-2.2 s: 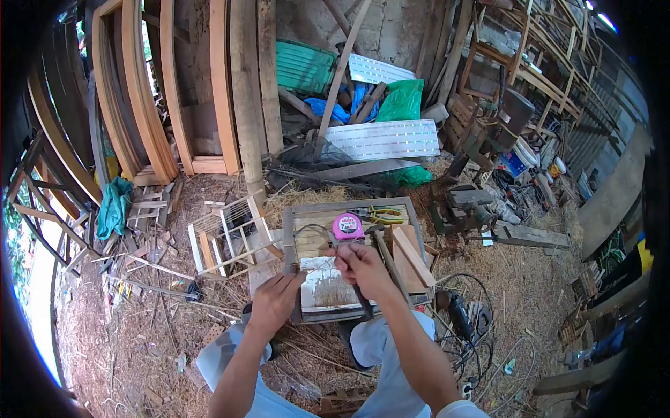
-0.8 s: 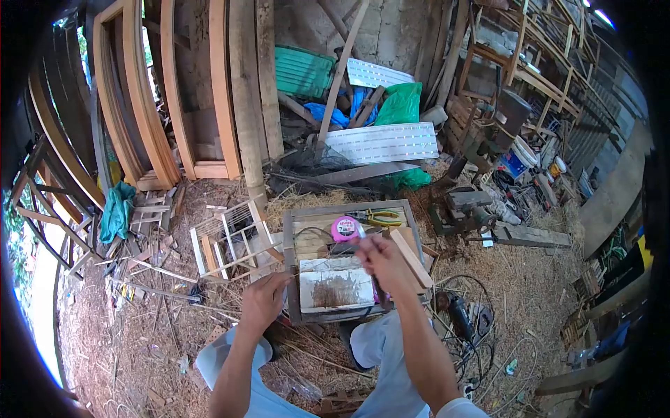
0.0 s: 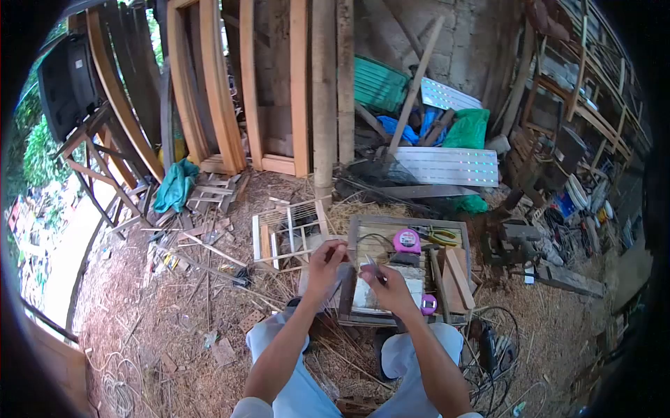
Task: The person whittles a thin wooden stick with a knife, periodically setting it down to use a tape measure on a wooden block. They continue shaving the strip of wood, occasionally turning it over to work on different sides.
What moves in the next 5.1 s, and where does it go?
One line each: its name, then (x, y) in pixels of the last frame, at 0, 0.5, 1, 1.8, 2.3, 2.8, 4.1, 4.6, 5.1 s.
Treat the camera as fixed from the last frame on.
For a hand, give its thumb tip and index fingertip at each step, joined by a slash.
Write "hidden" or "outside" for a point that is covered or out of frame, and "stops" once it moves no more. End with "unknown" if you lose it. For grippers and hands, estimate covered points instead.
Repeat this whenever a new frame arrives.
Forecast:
black-handled knife: (380, 277) (418, 275) (418, 274) (394, 282) (426, 276) (393, 281) (405, 280) (437, 267) (439, 262)
thin wooden stick: (348, 259) (300, 244) (293, 240) (355, 256) (317, 241) (367, 264) (354, 264) (342, 262) (343, 263)
left hand: (343, 245)/(347, 242) (284, 233)/(285, 228) (273, 227)/(274, 225) (334, 247)/(335, 245) (286, 230)/(290, 229) (350, 260)/(354, 261) (337, 266)/(338, 265) (311, 263)/(312, 262) (304, 263)/(307, 262)
right hand: (367, 269)/(369, 272) (403, 276)/(405, 274) (401, 272)/(403, 267) (378, 261)/(375, 262) (425, 242)/(422, 248) (387, 252)/(385, 257) (401, 254)/(391, 257) (439, 246)/(430, 249) (436, 246)/(431, 253)

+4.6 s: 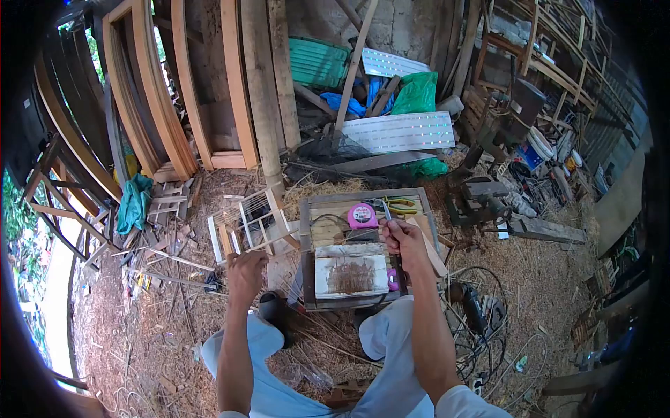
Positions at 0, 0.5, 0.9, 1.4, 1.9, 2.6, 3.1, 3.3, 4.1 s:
black-handled knife: (395, 240) (396, 235) (362, 258) (387, 243) (370, 257) (401, 248) (377, 257) (406, 251) (364, 261)
thin wooden stick: (293, 251) (294, 252) (320, 245) (309, 243) (314, 245) (296, 249) (324, 250) (294, 249) (317, 249)
left hand: (262, 257)/(263, 256) (255, 259)/(258, 257) (308, 260)/(306, 245) (283, 257)/(287, 251) (289, 259)/(294, 252) (275, 256)/(278, 253) (297, 260)/(300, 255) (270, 256)/(272, 252) (292, 256)/(294, 250)
right hand: (393, 218)/(384, 222) (389, 218)/(385, 227) (352, 231)/(345, 235) (381, 215)/(373, 218) (362, 224)/(352, 227) (403, 212)/(391, 214) (371, 225)/(360, 230) (410, 210)/(401, 211) (353, 231)/(346, 236)

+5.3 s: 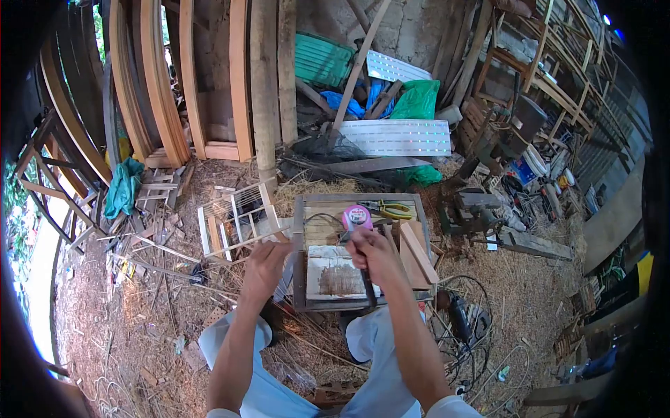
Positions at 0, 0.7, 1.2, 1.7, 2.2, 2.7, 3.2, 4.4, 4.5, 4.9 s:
black-handled knife: (362, 263) (361, 262) (378, 259) (372, 253) (357, 260) (381, 258) (354, 267) (355, 266) (359, 265) (395, 248)
thin wooden stick: (312, 243) (312, 241) (298, 244) (313, 246) (305, 242) (301, 245) (311, 252) (312, 250) (309, 251) (287, 262)
left hand: (284, 252)/(288, 245) (281, 254)/(288, 245) (269, 250)/(274, 246) (283, 258)/(288, 252) (279, 245)/(281, 240) (278, 252)/(277, 246) (292, 257)/(293, 254) (291, 256)/(295, 252) (287, 257)/(291, 254) (265, 262)/(268, 260)
right hand: (356, 231)/(350, 239) (355, 229)/(351, 239) (371, 229)/(366, 236) (368, 223)/(357, 225) (349, 224)/(346, 232) (391, 212)/(375, 212) (343, 235)/(333, 239) (342, 235)/(330, 236) (347, 234)/(334, 235) (393, 222)/(383, 222)

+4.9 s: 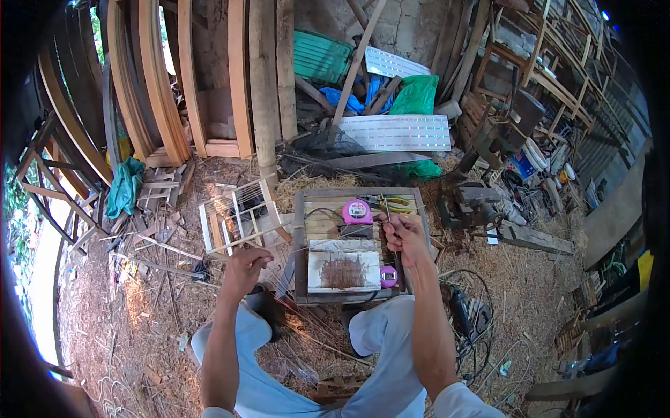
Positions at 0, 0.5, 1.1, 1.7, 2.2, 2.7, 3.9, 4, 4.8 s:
black-handled knife: (395, 240) (357, 269) (390, 241) (354, 247) (356, 252) (378, 247) (355, 257) stops
thin wooden stick: (288, 256) (299, 250) (279, 260) (296, 238) (297, 233) (234, 229) (298, 227) (309, 231) (321, 233)
left hand: (266, 256)/(270, 254) (278, 251)/(282, 248) (255, 259)/(256, 260) (269, 232)/(273, 230) (277, 219)/(282, 218) (192, 220)/(195, 219) (262, 218)/(258, 213) (281, 223)/(277, 217) (289, 228)/(288, 225)
right hand: (393, 215)/(382, 215) (339, 240)/(331, 234) (388, 215)/(379, 220) (340, 233)/(338, 226) (337, 245)/(337, 243) (361, 230)/(361, 237) (343, 228)/(343, 236) (339, 231)/(338, 237) (350, 220)/(345, 224)

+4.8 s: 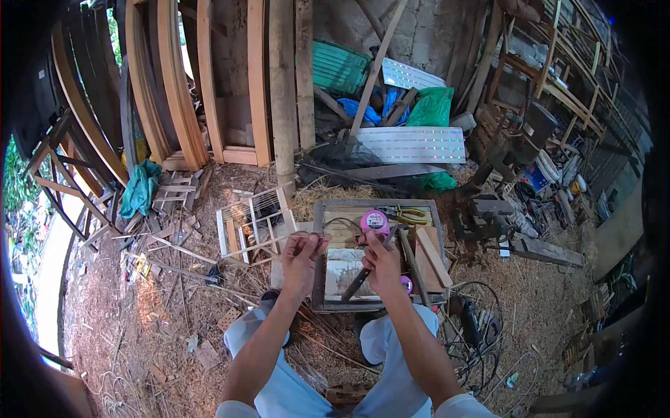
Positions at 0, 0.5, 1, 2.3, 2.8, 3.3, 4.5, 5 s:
black-handled knife: (370, 265) (392, 261) (384, 254) (361, 274) (374, 272) (404, 262) (394, 257) (361, 268)
thin wooden stick: (341, 241) (346, 250) (350, 250) (339, 254) (342, 258) (335, 257) (330, 245) (336, 251)
left hand: (310, 236)/(309, 233) (320, 248)/(318, 242) (337, 259)/(336, 257) (329, 258)/(331, 253) (327, 264)/(332, 260) (314, 268)/(316, 265) (309, 252)/(308, 246) (325, 257)/(323, 253)
right hand: (370, 230)/(365, 234) (385, 229)/(381, 233) (369, 227)/(368, 227) (351, 241)/(337, 243) (359, 245)/(348, 251) (402, 229)/(393, 238) (399, 219)/(394, 221) (350, 239)/(347, 244)

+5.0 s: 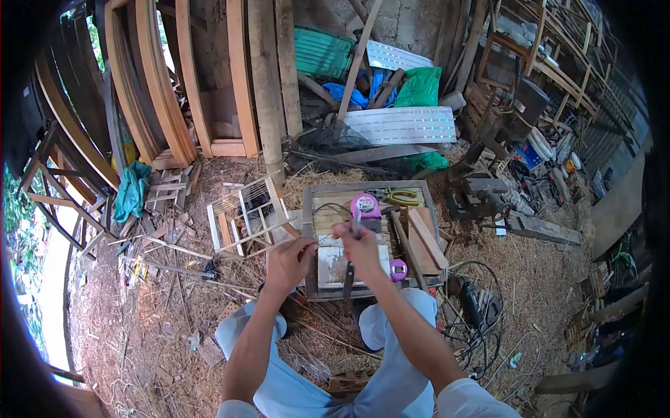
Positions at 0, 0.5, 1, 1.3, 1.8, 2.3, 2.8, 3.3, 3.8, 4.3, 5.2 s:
black-handled knife: (352, 254) (347, 254) (350, 244) (369, 232) (371, 255) (363, 257) (375, 251) (353, 261) (387, 253) (344, 263) (354, 262)
left hand: (314, 244)/(311, 240) (310, 235)/(313, 234) (319, 245)/(317, 241) (309, 242)/(310, 238) (310, 236)/(308, 232) (317, 245)/(317, 240) (307, 248)/(311, 243) (311, 241)/(309, 236) (301, 250)/(304, 244) (320, 245)/(320, 239) (320, 248)/(319, 245)
right hand: (339, 225)/(336, 230) (326, 238)/(328, 235) (337, 238)/(338, 235) (353, 227)/(353, 222) (363, 222)/(355, 230) (350, 230)/(334, 229) (364, 221)/(352, 225) (341, 228)/(332, 239) (378, 219)/(368, 219) (330, 232)/(327, 246) (340, 232)/(328, 237)

